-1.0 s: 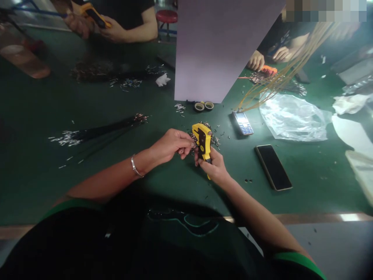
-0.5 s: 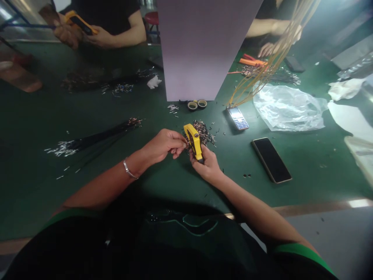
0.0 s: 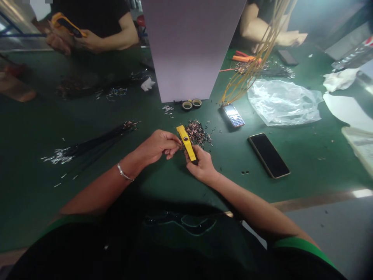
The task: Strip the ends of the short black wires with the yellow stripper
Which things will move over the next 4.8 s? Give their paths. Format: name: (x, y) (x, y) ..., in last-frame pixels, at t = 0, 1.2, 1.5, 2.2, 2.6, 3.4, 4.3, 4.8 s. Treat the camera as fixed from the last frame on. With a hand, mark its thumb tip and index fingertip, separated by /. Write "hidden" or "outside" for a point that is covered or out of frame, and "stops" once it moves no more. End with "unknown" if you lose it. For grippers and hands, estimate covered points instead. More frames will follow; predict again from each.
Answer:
yellow wire stripper: (187, 144) (191, 138) (192, 137) (200, 143) (196, 147) stops
short black wire: (181, 145) (182, 140) (181, 138) (178, 135) (176, 134) (178, 137) stops
left hand: (177, 149)/(179, 147) (182, 140)/(182, 142) (182, 139)/(181, 140) (177, 137)/(177, 136) (175, 136)/(177, 135) (177, 139)/(178, 138) stops
right hand: (188, 161)/(188, 155) (189, 155)/(189, 151) (189, 154)/(190, 150) (195, 161)/(192, 150) (196, 169)/(189, 156) (196, 169)/(189, 159) (195, 169)/(190, 160) (192, 169)/(190, 161)

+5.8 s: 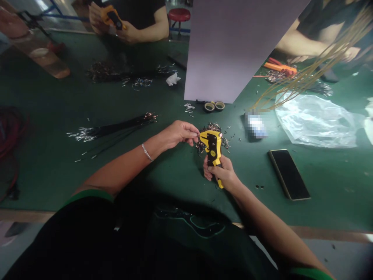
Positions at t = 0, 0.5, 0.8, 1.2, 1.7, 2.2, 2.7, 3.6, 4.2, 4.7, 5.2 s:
yellow wire stripper: (214, 150) (212, 149) (216, 148) (220, 148) (216, 150) (217, 150) (217, 151) (214, 152) (214, 153) (221, 150) (224, 145)
right hand: (206, 168)/(208, 162) (206, 168)/(207, 162) (209, 168)/(210, 160) (211, 169)/(211, 159) (211, 174)/(207, 162) (212, 175)/(207, 163) (209, 175)/(207, 164) (207, 173)/(207, 165) (205, 171)/(207, 164) (208, 170)/(209, 160) (213, 165)/(213, 154)

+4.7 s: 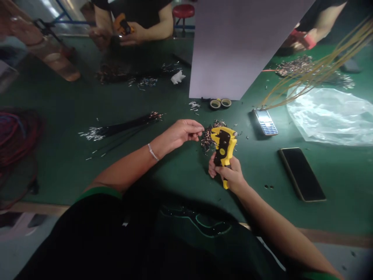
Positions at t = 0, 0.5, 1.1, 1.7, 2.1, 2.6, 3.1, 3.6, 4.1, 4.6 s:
yellow wire stripper: (224, 148) (227, 143) (239, 138) (238, 140) (235, 140) (220, 144) stops
short black wire: (203, 130) (205, 135) (212, 147) (215, 155) (212, 155) (212, 150) (214, 151) (216, 154) (216, 159) (213, 153)
left hand: (200, 130)/(200, 130) (206, 136)/(205, 133) (211, 148)/(211, 145) (214, 158)/(215, 154) (213, 156)/(213, 154) (212, 152)/(212, 149) (213, 151)/(212, 150) (214, 154)/(215, 153) (216, 162)/(216, 160) (213, 157)/(211, 156)
right hand: (211, 167)/(212, 158) (216, 162)/(216, 151) (222, 158)/(223, 144) (221, 161)/(222, 149) (220, 159)/(222, 146) (221, 153)/(225, 145) (219, 157)/(214, 155) (219, 157)/(216, 161) (218, 162)/(217, 163) (223, 153)/(221, 155)

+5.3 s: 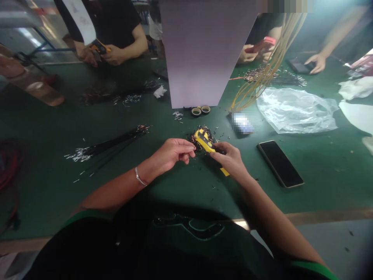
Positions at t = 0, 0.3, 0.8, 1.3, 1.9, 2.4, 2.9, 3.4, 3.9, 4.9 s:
yellow wire stripper: (209, 146) (215, 144) (209, 144) (216, 141) (213, 142) (211, 143) (209, 144) (208, 143) stops
short black wire: (195, 148) (194, 148) (193, 145) (200, 143) (205, 142) (204, 143) (204, 145) (202, 143) stops
left hand: (195, 149)/(194, 149) (195, 148)/(194, 148) (194, 146)/(193, 146) (198, 146)/(199, 143) (205, 143)/(206, 143) (205, 145)/(205, 144) (205, 147)/(204, 146) (203, 146)/(202, 144) (202, 145)/(202, 143) (202, 142)/(202, 141)
right hand: (212, 153)/(213, 148) (215, 153)/(212, 146) (216, 165)/(206, 150) (220, 163)/(211, 149) (217, 165)/(210, 153) (214, 165)/(210, 155) (210, 164)/(207, 155) (207, 161)/(206, 155) (205, 160)/(206, 154) (205, 156)/(207, 153)

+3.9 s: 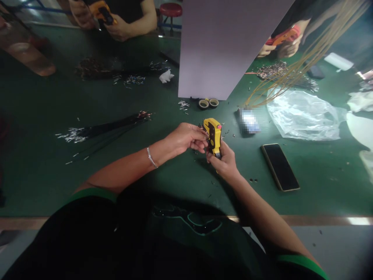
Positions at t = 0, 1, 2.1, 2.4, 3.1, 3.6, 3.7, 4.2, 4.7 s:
yellow wire stripper: (214, 138) (213, 137) (223, 134) stops
short black wire: (207, 137) (207, 137) (193, 112) (184, 99) hidden hidden hidden hidden hidden
left hand: (208, 139)/(208, 137) (208, 137)/(209, 135) (194, 116)/(193, 113) (180, 104)/(184, 101) (136, 117)/(132, 101) (125, 132)/(127, 132) (126, 131)/(128, 133) (124, 131)/(124, 133) (129, 126)/(127, 124)
right hand: (209, 155)/(210, 150) (208, 151)/(211, 149) (216, 151)/(217, 143) stops

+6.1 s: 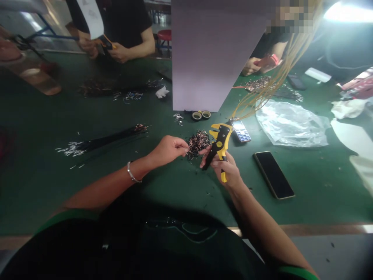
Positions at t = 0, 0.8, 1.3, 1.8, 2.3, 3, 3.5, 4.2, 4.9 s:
yellow wire stripper: (220, 145) (218, 144) (212, 148) (210, 149) (212, 148) (208, 151) (203, 153) (206, 153) (205, 150)
short black wire: (188, 149) (191, 141) (194, 138) (192, 138) (193, 140) (198, 149) (195, 152) (199, 153) (197, 149)
left hand: (185, 151)/(188, 154) (189, 143)/(191, 145) (191, 138)/(193, 142) (189, 138)/(192, 141) (190, 142)/(193, 144) (194, 151)/(198, 157) (200, 156)/(203, 157) (198, 156)/(203, 161) (195, 153)/(203, 155)
right hand: (213, 164)/(209, 151) (212, 166)/(209, 151) (207, 169)/(204, 154) (205, 170)/(201, 155) (207, 170)/(203, 154) (202, 170)/(200, 160) (201, 171)/(203, 152) (202, 172)/(201, 163) (200, 167)/(200, 161)

